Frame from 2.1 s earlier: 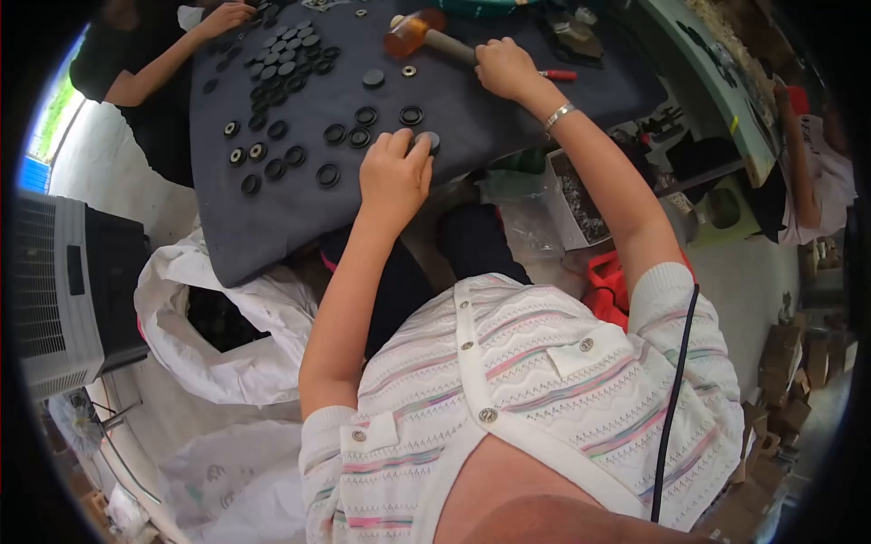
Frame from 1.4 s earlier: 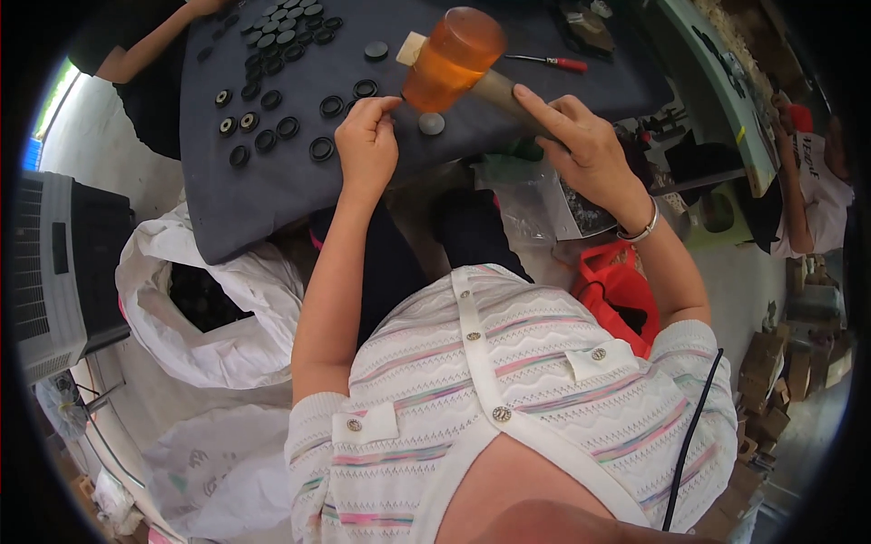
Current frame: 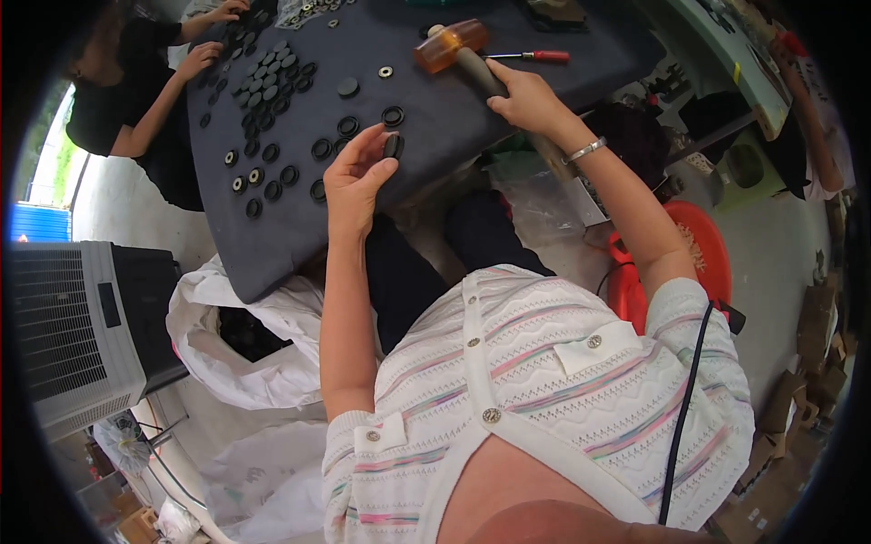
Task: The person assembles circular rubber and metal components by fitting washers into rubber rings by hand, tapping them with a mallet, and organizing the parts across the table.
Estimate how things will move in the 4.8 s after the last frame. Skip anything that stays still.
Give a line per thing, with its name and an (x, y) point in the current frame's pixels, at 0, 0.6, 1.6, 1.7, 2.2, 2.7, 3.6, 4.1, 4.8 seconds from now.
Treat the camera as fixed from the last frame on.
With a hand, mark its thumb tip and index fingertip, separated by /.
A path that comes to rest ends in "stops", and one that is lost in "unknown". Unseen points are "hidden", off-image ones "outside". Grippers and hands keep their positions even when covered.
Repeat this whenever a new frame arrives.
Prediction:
gray assembled wheel: (393, 146) (427, 144) (558, 156) (565, 157) (591, 154) (642, 161) (606, 174) (615, 182) (580, 201)
left hand: (396, 161)/(381, 126) (430, 163)/(406, 120) (552, 142)/(557, 137) (563, 142)/(566, 144) (573, 146)/(576, 142) (631, 184)/(655, 172) (613, 194)/(611, 166) (616, 199)/(616, 171) (565, 208)/(580, 189)
right hand: (495, 99)/(488, 65) (441, 158)/(424, 132) (565, 169)/(560, 133) (572, 173)/(566, 137) (607, 159)/(592, 147) (645, 156)/(629, 157) (627, 177)/(604, 160) (631, 184)/(617, 173) (575, 222)/(587, 184)

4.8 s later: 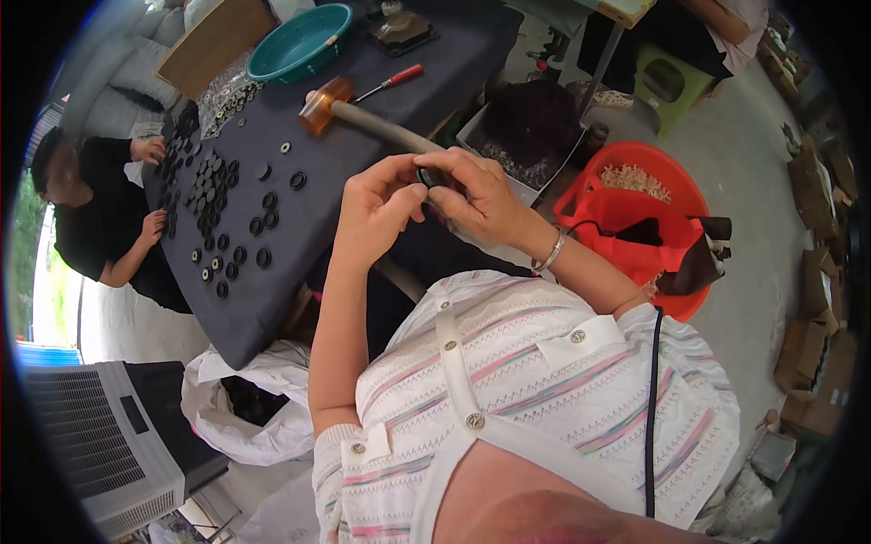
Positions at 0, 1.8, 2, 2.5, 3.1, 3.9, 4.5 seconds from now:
gray assembled wheel: (429, 177) outside hidden hidden hidden hidden hidden
gray assembled wheel: (263, 171) (263, 171) (263, 171) (263, 171) (263, 171) (262, 172) (236, 226)
left hand: (416, 188)/(428, 167) (280, 275)/(280, 253) (168, 358)/(112, 321) unknown
right hand: (434, 196)/(423, 159) outside outside unknown

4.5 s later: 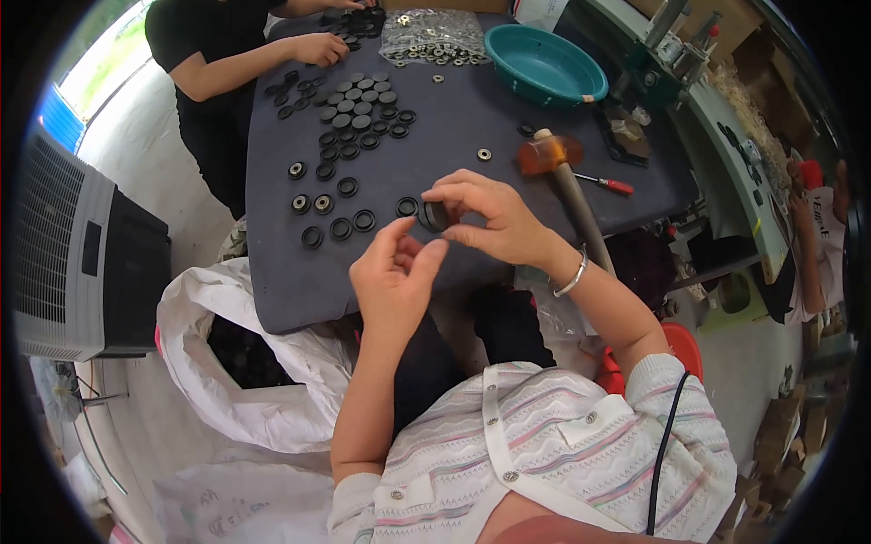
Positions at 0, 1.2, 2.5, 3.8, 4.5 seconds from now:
orange-headed mallet: (568, 185) (570, 176) (556, 189) (538, 220) (570, 183)
gray assembled wheel: (433, 215) (525, 211) (515, 211) (494, 237) hidden
left hand: (424, 242)/(413, 226) (467, 238)/(465, 236) (514, 221)/(512, 186) (474, 244)/(471, 198) (206, 210)/(210, 211)
right hand: (450, 236)/(429, 200) (576, 211)/(580, 174) (553, 193)/(541, 181) (558, 254)/(555, 204) (572, 190)/(563, 171)

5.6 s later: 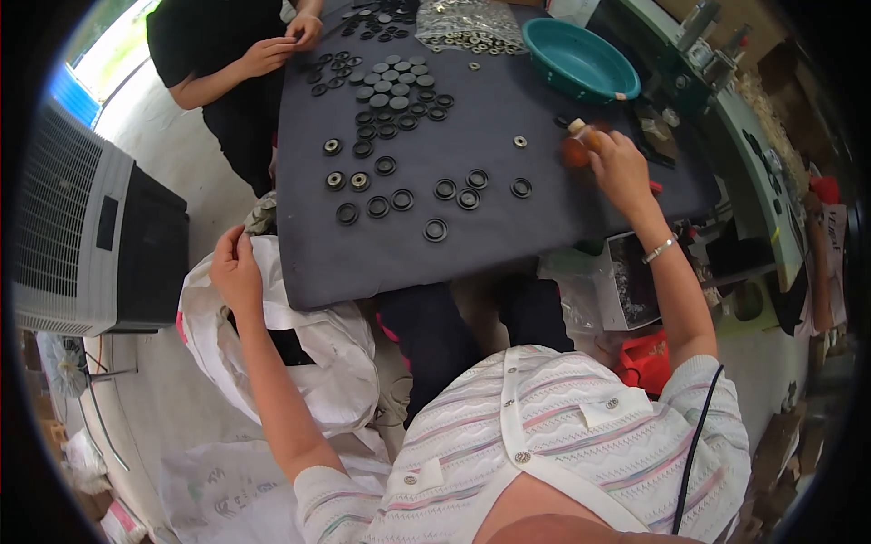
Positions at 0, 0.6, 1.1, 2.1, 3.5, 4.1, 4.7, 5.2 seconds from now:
black ring-shaped cap: (385, 165) (381, 162) (420, 153) (356, 175) (394, 169) stops
black ring-shaped cap: (347, 214) (347, 214) (347, 214) (347, 214) (347, 214) (347, 214) (345, 215) (366, 244)
left hand: (248, 235)/(247, 227) (314, 198)/(312, 188) (316, 196)/(314, 188) (317, 194)/(317, 187) (307, 194)/(308, 186) stops
right hand: (590, 153)/(594, 139) (391, 174)/(383, 162) (425, 166)/(423, 150) (368, 189)/(357, 176) (590, 159)/(594, 146) (509, 138)/(511, 136) (358, 228)/(350, 216) (379, 250)/(366, 244)

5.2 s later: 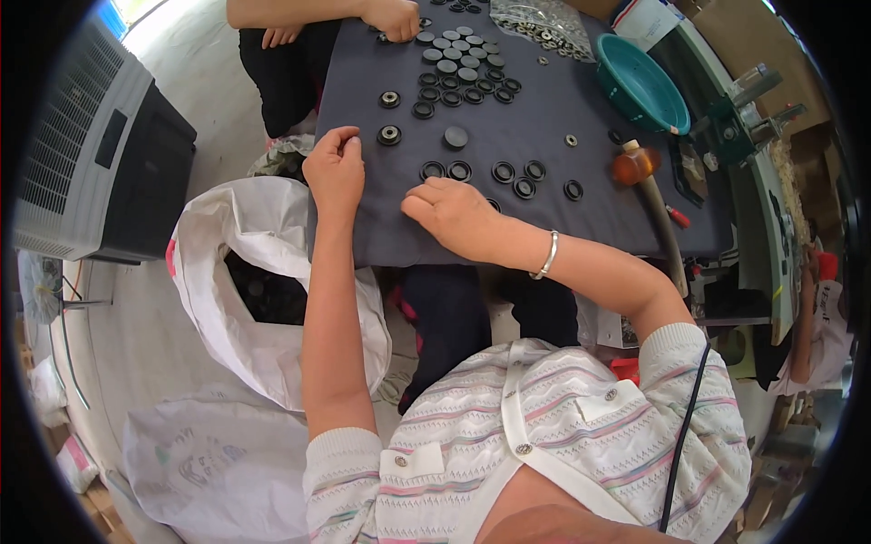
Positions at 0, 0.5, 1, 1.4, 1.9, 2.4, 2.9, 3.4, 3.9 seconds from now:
black ring-shaped cap: (414, 207) (442, 216) (399, 140) (389, 130) (388, 130) (389, 148) (389, 155) stops
black ring-shaped cap: (433, 171) (433, 171) (433, 171) (433, 171) (433, 171) (433, 171) (421, 156) (422, 142) (390, 95)
right hand: (423, 217)/(411, 208) (445, 197)/(427, 176) (408, 147)/(391, 136) (401, 141)/(383, 123) (401, 140)/(386, 122) (396, 165)/(398, 143) (431, 173)/(426, 156) (438, 157)/(430, 142) (397, 103)/(382, 87)

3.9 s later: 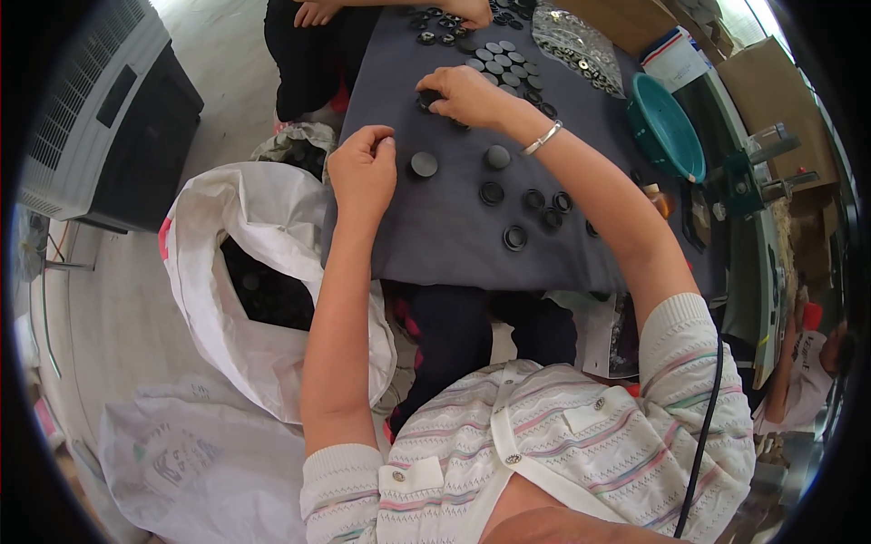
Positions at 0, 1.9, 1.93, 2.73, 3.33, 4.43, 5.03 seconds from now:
orange-headed mallet: (659, 212) (663, 192) (659, 182) (451, 52) (451, 66) (465, 123) (460, 132)
black ring-shaped cap: (427, 99) (407, 109) stops
left hand: (387, 140)/(389, 134) (368, 134)/(372, 125) (368, 134)/(372, 125) (371, 135)/(376, 127) (371, 136)/(374, 124) (358, 121)/(370, 122) (357, 121)/(367, 121)
right hand: (434, 108)/(420, 89) (658, 223)/(655, 203) (655, 215)/(648, 189) (471, 104)/(460, 47) (470, 106)/(460, 52) (491, 182)/(475, 122) (487, 177)/(473, 120)

